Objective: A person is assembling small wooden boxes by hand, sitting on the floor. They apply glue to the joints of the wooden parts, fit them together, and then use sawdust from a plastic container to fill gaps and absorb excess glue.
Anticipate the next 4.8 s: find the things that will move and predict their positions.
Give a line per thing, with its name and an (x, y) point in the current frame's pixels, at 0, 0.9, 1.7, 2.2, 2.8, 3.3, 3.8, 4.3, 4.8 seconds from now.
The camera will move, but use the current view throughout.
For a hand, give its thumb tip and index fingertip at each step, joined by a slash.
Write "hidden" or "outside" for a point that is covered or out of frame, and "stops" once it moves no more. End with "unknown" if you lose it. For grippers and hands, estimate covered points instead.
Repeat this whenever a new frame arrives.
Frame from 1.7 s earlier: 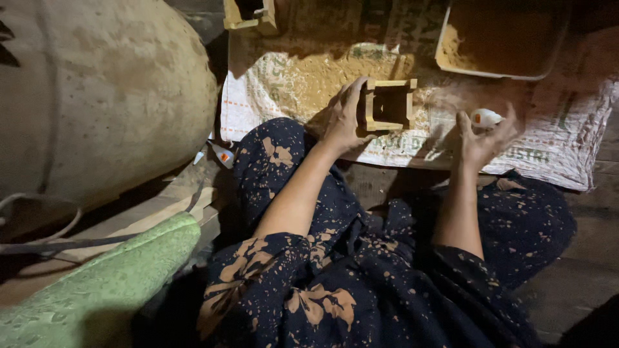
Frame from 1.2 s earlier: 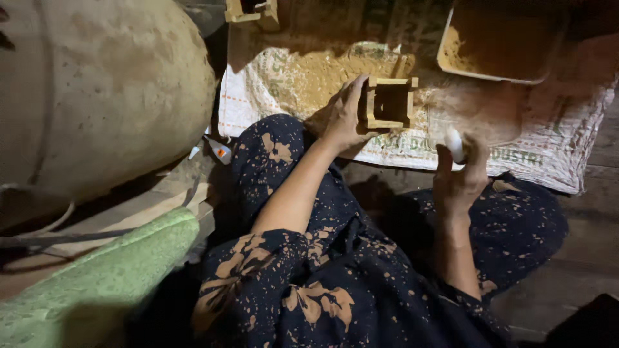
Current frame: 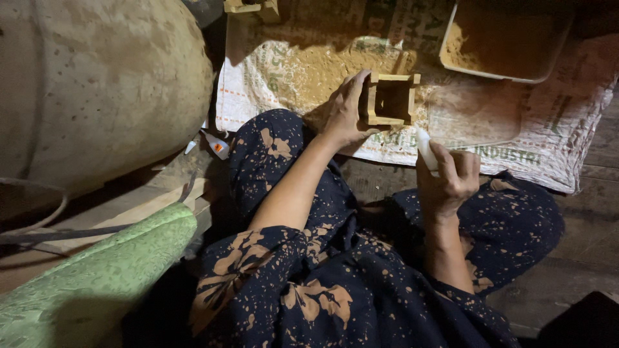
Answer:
small slatted wooden box: (391, 101) (391, 99) (398, 115) (397, 114) (401, 118) (402, 120) stops
white glue bottle with orange label: (427, 150) (423, 151) (444, 128) (439, 127) (438, 129) (421, 131) (422, 131) (432, 132) (426, 131)
left hand: (385, 125)/(370, 70) (385, 126)/(371, 70) (390, 129)/(385, 83) (389, 128)/(387, 81) (390, 124)/(393, 87) (391, 135)/(394, 96) (392, 127)/(395, 96) stops
right hand: (427, 145)/(431, 144) (424, 145)/(426, 143) (442, 124)/(450, 120) (438, 123)/(444, 121) (432, 126)/(445, 121) (409, 126)/(425, 121) (420, 130)/(428, 121) (429, 124)/(438, 122) (425, 128)/(430, 121)

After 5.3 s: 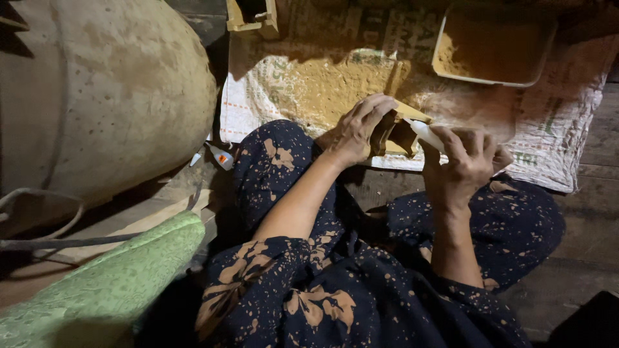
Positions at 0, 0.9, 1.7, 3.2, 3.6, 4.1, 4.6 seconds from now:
small slatted wooden box: (400, 130) (395, 111) (396, 111) (390, 109) (384, 107) (315, 75) (309, 72)
white glue bottle with orange label: (427, 136) (405, 150) (406, 150) (488, 120) (508, 123) (501, 125) (490, 124)
left hand: (393, 132)/(395, 106) (375, 124)/(375, 86) (385, 131)/(378, 86) (388, 134)/(371, 84) (389, 131)/(362, 82) (333, 101)/(280, 63) (325, 97)/(271, 57)
right hand: (424, 136)/(431, 127) (403, 147)/(409, 143) (406, 147)/(408, 142) (474, 131)/(489, 120) (491, 128)/(502, 123) (490, 130)/(502, 121) (478, 122)/(493, 124)

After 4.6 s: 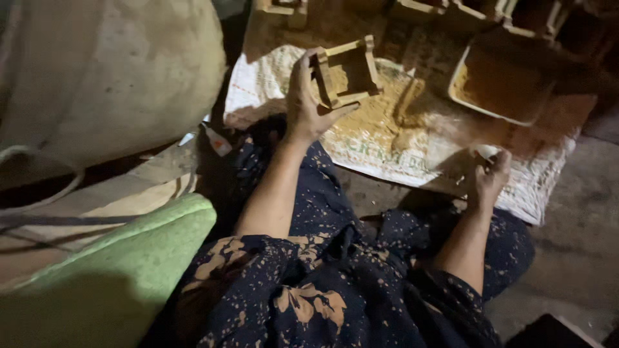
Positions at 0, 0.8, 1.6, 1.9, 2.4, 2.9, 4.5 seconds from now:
small slatted wooden box: (346, 73) outside outside stops
small slatted wooden box: (283, 10) (283, 10) (283, 10) (283, 10) outside (306, 44) hidden
white glue bottle with orange label: (487, 154) (486, 152) (489, 150) (491, 148) (484, 153) (484, 171) (484, 171)
left hand: (357, 102)/(313, 50) outside outside outside (310, 36)/(296, 4) (310, 67)/(301, 70) (333, 104)/(321, 111)
right hand: (476, 150)/(489, 154) (476, 157)/(485, 153) (478, 163)/(488, 146) (478, 154)/(487, 145) (476, 163)/(493, 146) (520, 172)/(547, 166) outside

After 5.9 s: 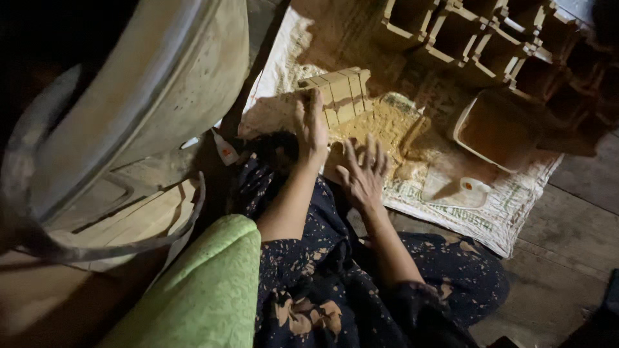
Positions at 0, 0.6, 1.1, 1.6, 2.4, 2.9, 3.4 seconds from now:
small slatted wooden box: (338, 97) (351, 109) (361, 132) (390, 131) (382, 148) stops
left hand: (319, 92)/(315, 98) (339, 94)/(338, 110) (349, 105)/(343, 118) (381, 131)/(376, 137) (382, 149)/(368, 145) (382, 150)/(367, 144) (378, 153)/(371, 141)
right hand: (340, 163)/(349, 138) (362, 161)/(369, 139) (404, 140)/(399, 135) (419, 140)/(416, 140) (418, 153)/(423, 150) (419, 153)/(421, 147) (413, 150)/(416, 149)

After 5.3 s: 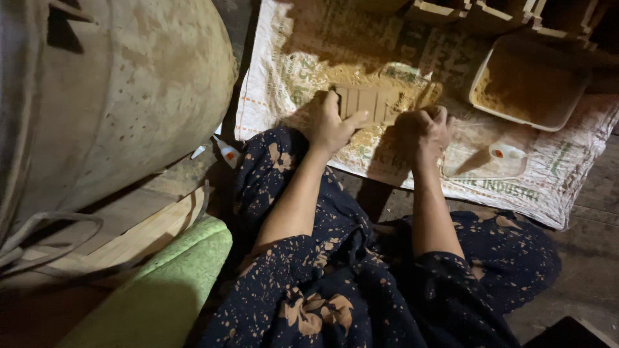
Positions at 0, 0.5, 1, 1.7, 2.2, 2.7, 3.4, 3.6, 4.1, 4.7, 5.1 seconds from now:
small slatted wooden box: (366, 104) (381, 118) (382, 120) (385, 121) (382, 119) (382, 119) (379, 118) (385, 120) (384, 117) (379, 117) (385, 120)
left hand: (370, 117)/(350, 103) (379, 131)/(362, 119) (380, 132)/(364, 118) (378, 132)/(364, 119) (381, 132)/(365, 117) (379, 131)/(363, 115) (375, 132)/(364, 120) (378, 131)/(363, 117) (382, 131)/(366, 118) (368, 132)/(367, 116) (379, 132)/(365, 120)
right hand: (419, 119)/(417, 117) (395, 121)/(403, 114) (398, 112)/(411, 108) (426, 116)/(425, 121) (400, 114)/(406, 110) (393, 108)/(407, 100) (391, 94)/(405, 88) (419, 99)/(424, 96) (422, 106)/(427, 111) (377, 92)/(386, 85) (423, 128)/(423, 124)

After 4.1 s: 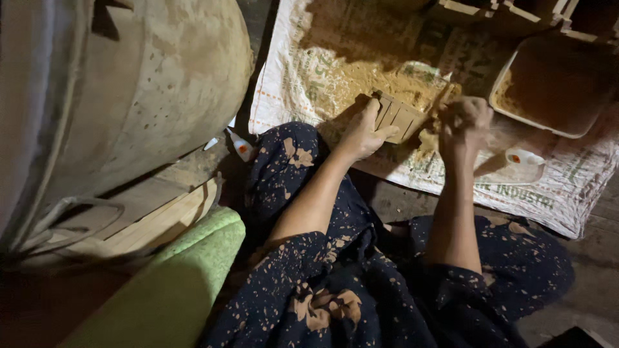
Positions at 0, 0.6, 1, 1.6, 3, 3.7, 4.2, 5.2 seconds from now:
left hand: (396, 132)/(380, 119) (381, 133)/(381, 117) (392, 133)/(379, 120) (384, 131)/(381, 118) (394, 133)/(380, 122) (395, 134)/(380, 123) (384, 132)/(378, 121) (394, 131)/(378, 122)
right hand: (436, 108)/(442, 114) (393, 92)/(403, 86) (436, 130)/(436, 126) (406, 111)/(411, 108) (453, 121)/(447, 120) (403, 113)/(422, 105) (398, 110)/(408, 99) (426, 106)/(432, 106)

